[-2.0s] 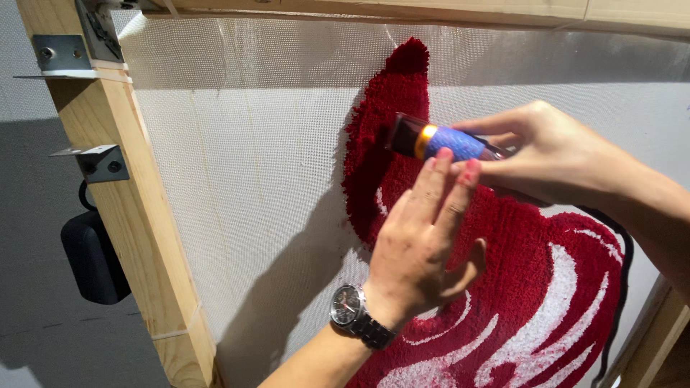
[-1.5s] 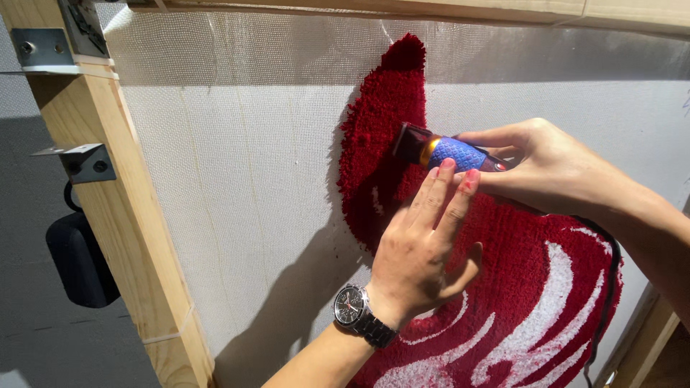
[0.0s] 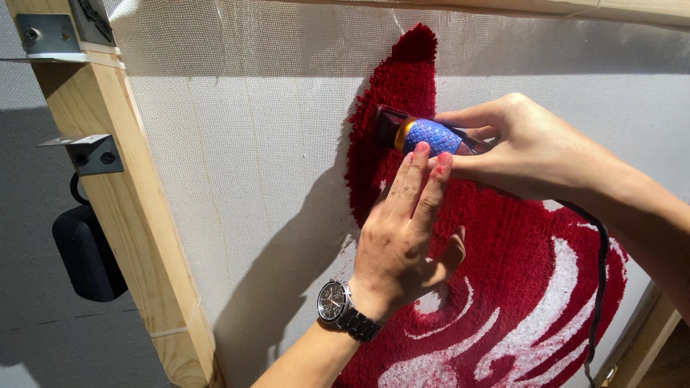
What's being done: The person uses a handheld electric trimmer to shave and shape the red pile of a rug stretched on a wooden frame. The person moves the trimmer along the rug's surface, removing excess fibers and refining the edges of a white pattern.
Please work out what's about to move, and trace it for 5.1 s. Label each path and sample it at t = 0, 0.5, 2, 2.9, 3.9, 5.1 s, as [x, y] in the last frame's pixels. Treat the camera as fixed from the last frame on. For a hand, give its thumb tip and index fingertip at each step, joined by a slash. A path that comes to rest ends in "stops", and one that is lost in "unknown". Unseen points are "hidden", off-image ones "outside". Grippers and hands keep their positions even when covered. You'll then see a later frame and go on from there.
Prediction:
blue and maroon electric trimmer: [432, 137] [434, 141] [415, 167] [438, 220] [415, 200] [411, 200]
left hand: [457, 230]/[444, 162] [457, 239]/[446, 170] [434, 260]/[421, 193] [446, 310]/[445, 242] [425, 285]/[419, 220] [422, 287]/[418, 218]
right hand: [431, 162]/[412, 139] [444, 177]/[424, 122] [417, 193]/[408, 152] [438, 240]/[424, 220] [411, 218]/[399, 216] [409, 217]/[399, 201]

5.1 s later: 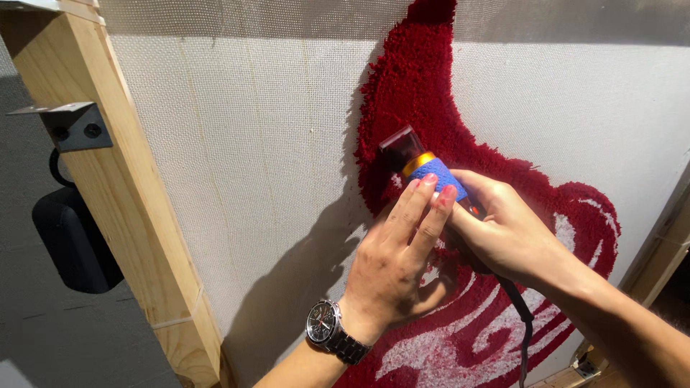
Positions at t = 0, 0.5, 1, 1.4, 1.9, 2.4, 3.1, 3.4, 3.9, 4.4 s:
blue and maroon electric trimmer: [434, 177] [428, 163] [431, 173] [427, 162] [423, 147] [421, 120] [442, 180] [439, 169] [439, 146] [440, 113]
left hand: [446, 268]/[448, 195] [416, 238]/[439, 178] [397, 242]/[443, 187] [400, 222]/[438, 175] [393, 210]/[433, 160] [398, 190]/[432, 133] [412, 246]/[459, 198] [411, 236]/[456, 187] [408, 213]/[454, 164] [413, 182]/[459, 127]
right hand: [433, 195]/[418, 179] [426, 183]/[411, 165] [430, 193]/[414, 182] [427, 183]/[412, 181] [421, 167]/[408, 172] [418, 139]/[406, 154] [438, 205]/[424, 189] [438, 191]/[423, 181] [435, 167]/[419, 168] [437, 134]/[419, 142]

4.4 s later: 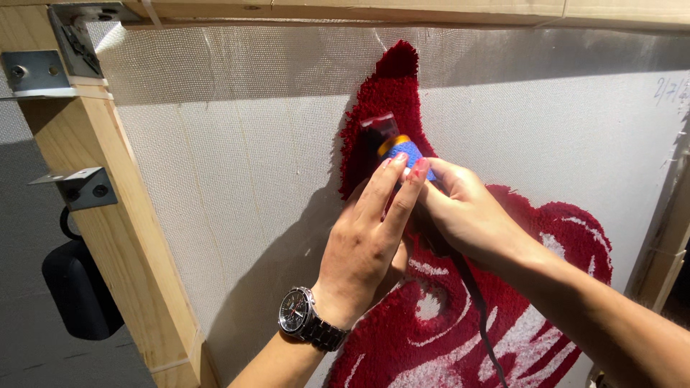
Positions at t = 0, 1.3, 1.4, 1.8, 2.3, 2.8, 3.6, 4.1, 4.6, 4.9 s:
blue and maroon electric trimmer: [406, 155] [407, 142] [406, 138] [402, 123] [451, 151] [435, 143] [457, 189] [441, 193] [432, 189] [428, 187]
left hand: [389, 217]/[421, 168] [384, 213]/[421, 156] [386, 210]/[421, 152] [381, 206]/[419, 140] [364, 221]/[366, 161] [353, 208]/[340, 130] [373, 314]/[350, 331] [345, 343]/[332, 342] [348, 353]/[335, 317] [344, 341]/[340, 304]
right hand: [406, 174]/[392, 180] [400, 161]/[397, 176] [398, 156]/[389, 171] [402, 145]/[394, 158] [448, 173]/[433, 138] [429, 160]/[418, 136] [459, 215]/[442, 172] [441, 213]/[434, 179] [432, 210]/[425, 174] [426, 209]/[418, 178]

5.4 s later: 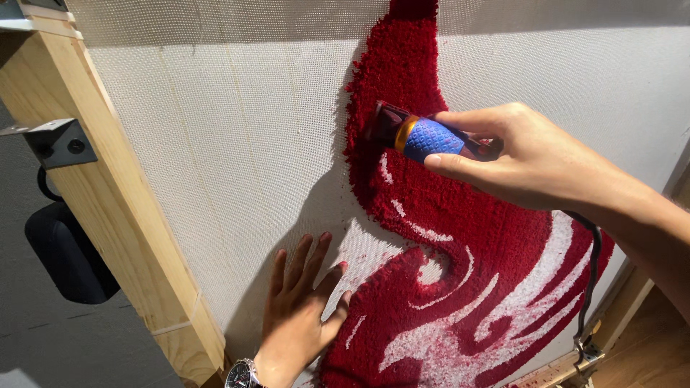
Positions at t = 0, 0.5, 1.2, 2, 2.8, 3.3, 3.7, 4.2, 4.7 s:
blue and maroon electric trimmer: [432, 140] [436, 146] [448, 169] [448, 173] [434, 242] [427, 227] [420, 218] [417, 210] [412, 198]
left hand: [348, 293]/[343, 268] [348, 292]/[343, 267] [341, 315]/[317, 316] [342, 322]/[315, 315] [341, 291]/[344, 262] [327, 306]/[340, 270] [345, 299]/[338, 276] [341, 320]/[320, 300] [346, 303]/[342, 257]
right hand: [430, 162]/[417, 135] [432, 174]/[417, 128] [445, 191]/[442, 154] [446, 198]/[436, 159] [429, 257]/[428, 232] [423, 242]/[419, 226] [415, 232]/[411, 226] [413, 224]/[406, 215] [409, 212]/[401, 208]

